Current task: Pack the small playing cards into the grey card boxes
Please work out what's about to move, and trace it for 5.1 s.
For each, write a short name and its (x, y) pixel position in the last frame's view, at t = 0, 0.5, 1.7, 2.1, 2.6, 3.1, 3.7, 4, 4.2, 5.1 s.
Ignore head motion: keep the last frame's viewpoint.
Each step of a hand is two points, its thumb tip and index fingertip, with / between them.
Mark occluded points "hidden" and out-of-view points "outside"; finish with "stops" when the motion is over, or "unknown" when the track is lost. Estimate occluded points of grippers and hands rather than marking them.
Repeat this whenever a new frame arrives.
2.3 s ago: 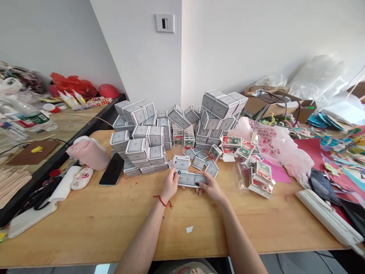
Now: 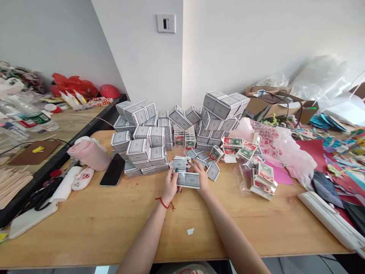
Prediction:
grey-backed folded card assembly: (183, 175) (183, 175) (185, 182) (184, 183) stops
folded grey-backed playing card: (200, 164) (200, 164) (204, 168) (203, 170) (202, 174) (203, 176) (202, 176) stops
right hand: (191, 173)/(188, 165) (188, 172)/(185, 167) (212, 167)/(210, 168) (211, 168)/(212, 168) (210, 170)/(208, 168) (210, 171)/(208, 173) (202, 175)/(205, 176) (201, 174)/(204, 176) (200, 175)/(203, 177) (197, 175)/(199, 179)

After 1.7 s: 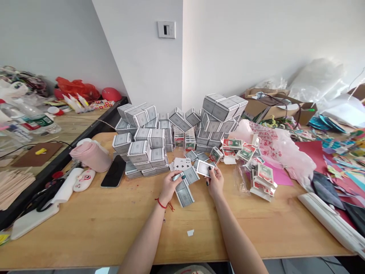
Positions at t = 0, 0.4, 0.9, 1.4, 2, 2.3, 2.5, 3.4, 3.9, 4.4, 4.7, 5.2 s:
folded grey-backed playing card: (204, 169) (203, 171) (202, 175) (203, 178) (202, 177) (202, 178) (201, 178) (199, 178) stops
right hand: (212, 168)/(210, 169) (211, 170)/(212, 169) (210, 171)/(208, 170) (210, 172)/(208, 174) (202, 176)/(205, 177) (201, 175)/(204, 177) (200, 176)/(203, 178) (197, 176)/(199, 180) stops

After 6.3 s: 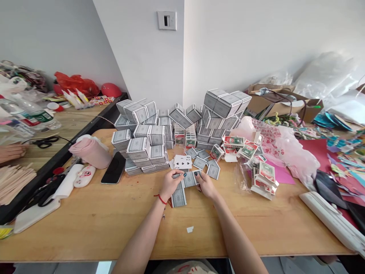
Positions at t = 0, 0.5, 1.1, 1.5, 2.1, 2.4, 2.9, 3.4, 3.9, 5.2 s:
grey-backed folded card assembly: (182, 184) (183, 183) (183, 180) (183, 180) (184, 180) (184, 180) (183, 180) (183, 180) stops
folded grey-backed playing card: (197, 177) (198, 176) (199, 175) (198, 175) (198, 176) (198, 176) (198, 176) (198, 175) (197, 174) (197, 168)
left hand: (183, 175)/(184, 174) (183, 175)/(181, 170) (187, 178)/(184, 169) (187, 178)/(184, 170) (187, 179)/(184, 170) (187, 179)/(184, 170) (187, 179)/(184, 170) (187, 178)/(184, 170) (186, 177)/(183, 169) (182, 175)/(176, 161)

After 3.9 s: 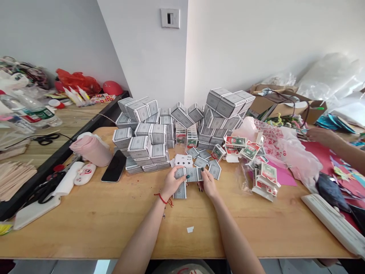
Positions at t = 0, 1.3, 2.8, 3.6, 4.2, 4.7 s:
left hand: (187, 176)/(183, 168) (183, 174)/(177, 160) (191, 177)/(191, 167) (191, 178)/(190, 168) (192, 180)/(190, 170) (193, 180)/(192, 171)
right hand: (202, 171)/(199, 175) (202, 172)/(200, 168) (200, 172)/(200, 162) (203, 170)/(193, 166) (202, 172)/(194, 171) (203, 173)/(199, 176)

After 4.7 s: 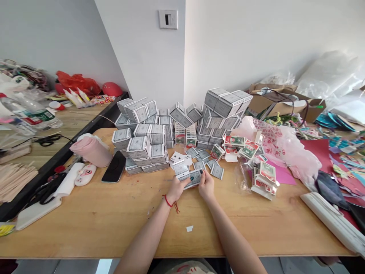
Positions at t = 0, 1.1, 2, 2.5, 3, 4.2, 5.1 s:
grey-backed folded card assembly: (188, 176) (186, 181) (185, 179) (181, 177) (180, 176) (181, 177) (182, 178)
black spades playing card: (179, 158) (179, 158) (179, 158) (179, 158) (180, 158) (203, 171) (200, 180)
white playing card with black pips: (188, 160) (188, 160) (188, 160) hidden hidden (199, 158) (200, 159)
left hand: (192, 179)/(192, 171) (173, 173)/(190, 166) (175, 180)/(183, 165) (180, 178)/(184, 167) (179, 176)/(183, 164) (182, 172)/(183, 168) (182, 172)/(182, 169)
right hand: (202, 172)/(198, 175) (203, 170)/(205, 165) (206, 169)/(212, 167) (187, 160)/(187, 157) (185, 163)/(190, 157) (215, 167)/(213, 175) (206, 175)/(204, 180)

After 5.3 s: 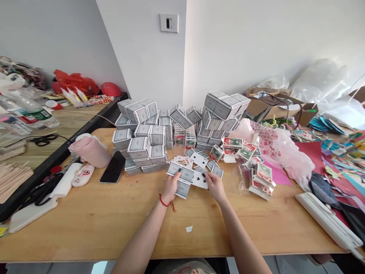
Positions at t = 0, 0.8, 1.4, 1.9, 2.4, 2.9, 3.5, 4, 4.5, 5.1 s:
grey-backed folded card assembly: (182, 179) (182, 181) (183, 183) (183, 184) (182, 184) (192, 163) (180, 177) (189, 172) (189, 177) (189, 177)
black spades playing card: (200, 180) (195, 181) (193, 182) hidden hidden hidden hidden hidden hidden hidden
right hand: (204, 175)/(203, 180) (199, 179)/(199, 180) (196, 178)/(196, 181) (194, 178)/(194, 181) (190, 180)/(193, 181) (204, 177)/(202, 171) (191, 186)/(189, 184) (201, 180)/(201, 182) (203, 179)/(201, 180) (202, 178)/(199, 179)

